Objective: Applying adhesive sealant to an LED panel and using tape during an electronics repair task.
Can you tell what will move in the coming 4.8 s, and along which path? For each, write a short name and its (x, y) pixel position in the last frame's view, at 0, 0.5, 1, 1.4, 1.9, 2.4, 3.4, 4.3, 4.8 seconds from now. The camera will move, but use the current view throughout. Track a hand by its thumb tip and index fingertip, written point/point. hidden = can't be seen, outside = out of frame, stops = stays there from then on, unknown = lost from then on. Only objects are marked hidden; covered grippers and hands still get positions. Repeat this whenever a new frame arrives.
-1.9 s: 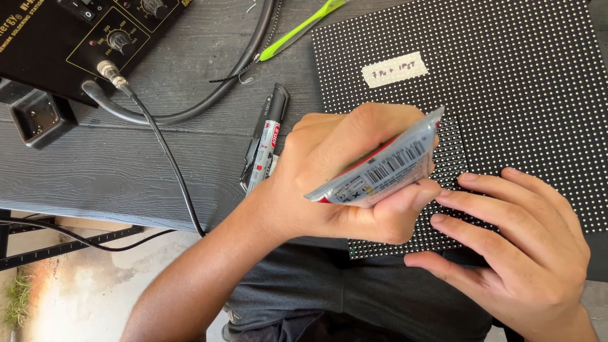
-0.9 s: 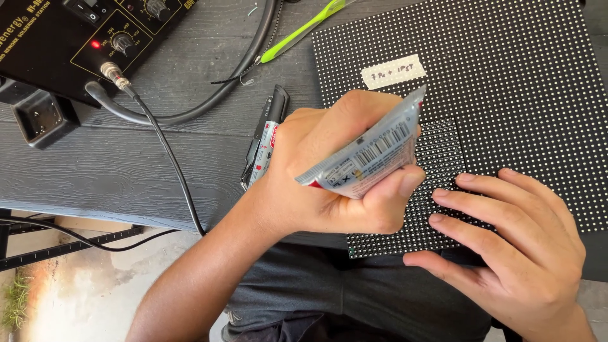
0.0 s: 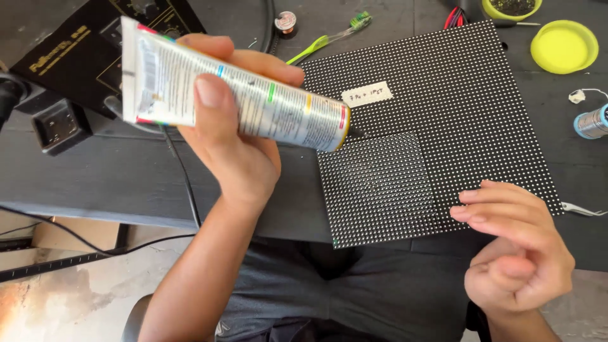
adhesive sealant tube: (237, 97) (240, 210) (267, 202) (268, 200) (273, 199) (266, 203) (264, 214) (263, 223) (259, 228)
left hand: (207, 84)/(227, 56) (240, 210)/(257, 172) (295, 206)/(305, 170) (300, 204)/(308, 171) (304, 202)/(311, 171) (300, 205)/(307, 172) (291, 214)/(311, 182) (292, 226)/(309, 190) (287, 231)/(307, 194)
right hand: (516, 267)/(479, 223) (373, 271)/(398, 226) (366, 255)/(391, 225) (366, 256)/(391, 222) (366, 255)/(391, 222) (365, 255)/(390, 221) (366, 256)/(391, 222) stops

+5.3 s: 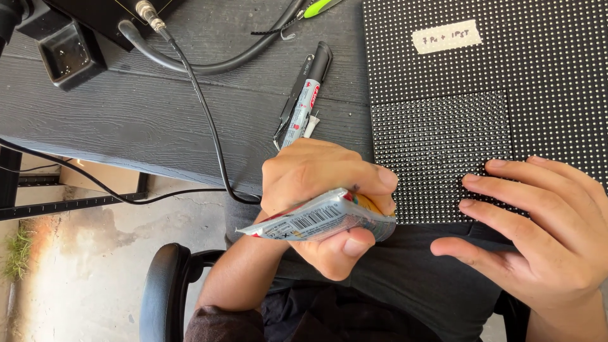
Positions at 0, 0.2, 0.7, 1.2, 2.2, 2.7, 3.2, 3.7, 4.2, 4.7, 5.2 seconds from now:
adhesive sealant tube: (321, 219) (321, 220) (319, 219) (302, 200) outside outside outside outside outside outside outside
left hand: (363, 236)/(388, 183) (362, 237)/(389, 186) (358, 233)/(381, 184) (332, 212)/(342, 149) (344, 194)/(340, 196) (347, 195)/(367, 186) unknown
right hand: (429, 245)/(469, 207) (429, 245)/(469, 208) (430, 244)/(471, 207) (433, 244)/(469, 206) outside outside outside outside outside outside outside

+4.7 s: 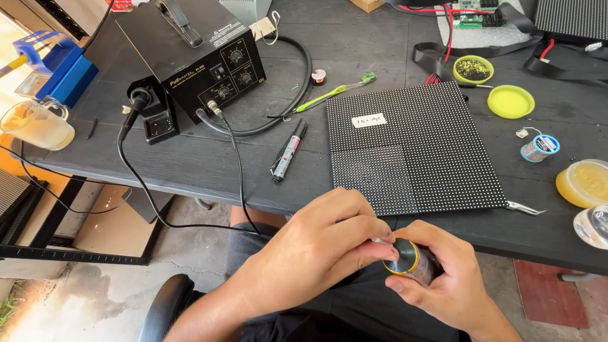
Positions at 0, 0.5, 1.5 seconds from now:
adhesive sealant tube: (413, 263) (414, 271) (406, 290)
small white tube cap: (383, 242) (405, 254) hidden
left hand: (391, 256)/(389, 237) (397, 272)/(404, 250) (402, 295)/(371, 281)
right hand: (387, 280)/(391, 245) (399, 288)/(388, 251) (387, 312)/(381, 274)

